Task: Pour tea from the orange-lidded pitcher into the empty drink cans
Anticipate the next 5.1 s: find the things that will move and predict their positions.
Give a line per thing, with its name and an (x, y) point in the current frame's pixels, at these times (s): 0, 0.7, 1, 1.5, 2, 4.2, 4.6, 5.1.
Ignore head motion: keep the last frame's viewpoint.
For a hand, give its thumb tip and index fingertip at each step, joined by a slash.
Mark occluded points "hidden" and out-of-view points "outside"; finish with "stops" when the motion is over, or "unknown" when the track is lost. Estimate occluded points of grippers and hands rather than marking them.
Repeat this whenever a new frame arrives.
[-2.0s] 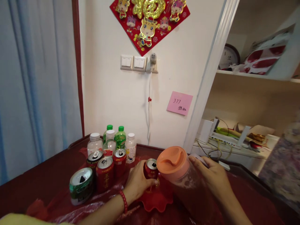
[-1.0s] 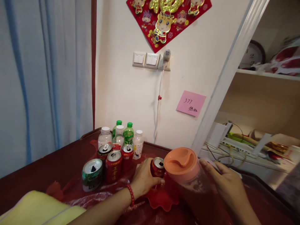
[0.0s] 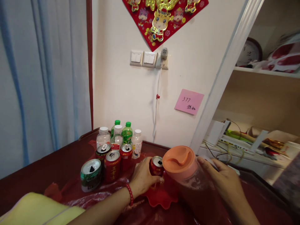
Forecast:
right hand: (199, 158)/(204, 169) (199, 158)/(200, 164) (199, 158)/(200, 164) (199, 158)/(203, 168) (199, 157)/(211, 172) (201, 157)/(202, 164) (202, 157)/(203, 165) (199, 158)/(203, 168)

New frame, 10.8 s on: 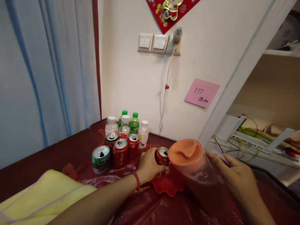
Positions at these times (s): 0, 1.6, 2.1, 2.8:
clear pitcher with orange lid: (198, 176) (242, 184) (238, 184) (238, 184)
red drink can: (162, 160) (163, 156) (165, 157) (174, 160)
left hand: (167, 169)/(161, 153) (169, 159)/(161, 146) (170, 162)/(163, 146) (169, 166)/(170, 142)
right hand: (208, 153)/(209, 158) (267, 161)/(259, 178) outside (171, 170)/(180, 137)

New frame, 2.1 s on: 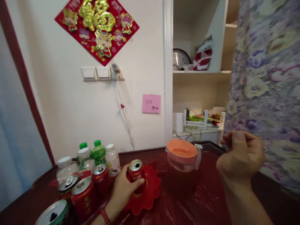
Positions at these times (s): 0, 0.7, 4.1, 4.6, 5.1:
green drink can: (54, 217) (54, 217) outside outside (129, 189)
left hand: (142, 178)/(134, 165) (138, 183)/(136, 159) outside/(54, 217) outside/(39, 219) (135, 193)/(130, 173)
right hand: (231, 135)/(229, 138) (133, 188)/(139, 151) unknown

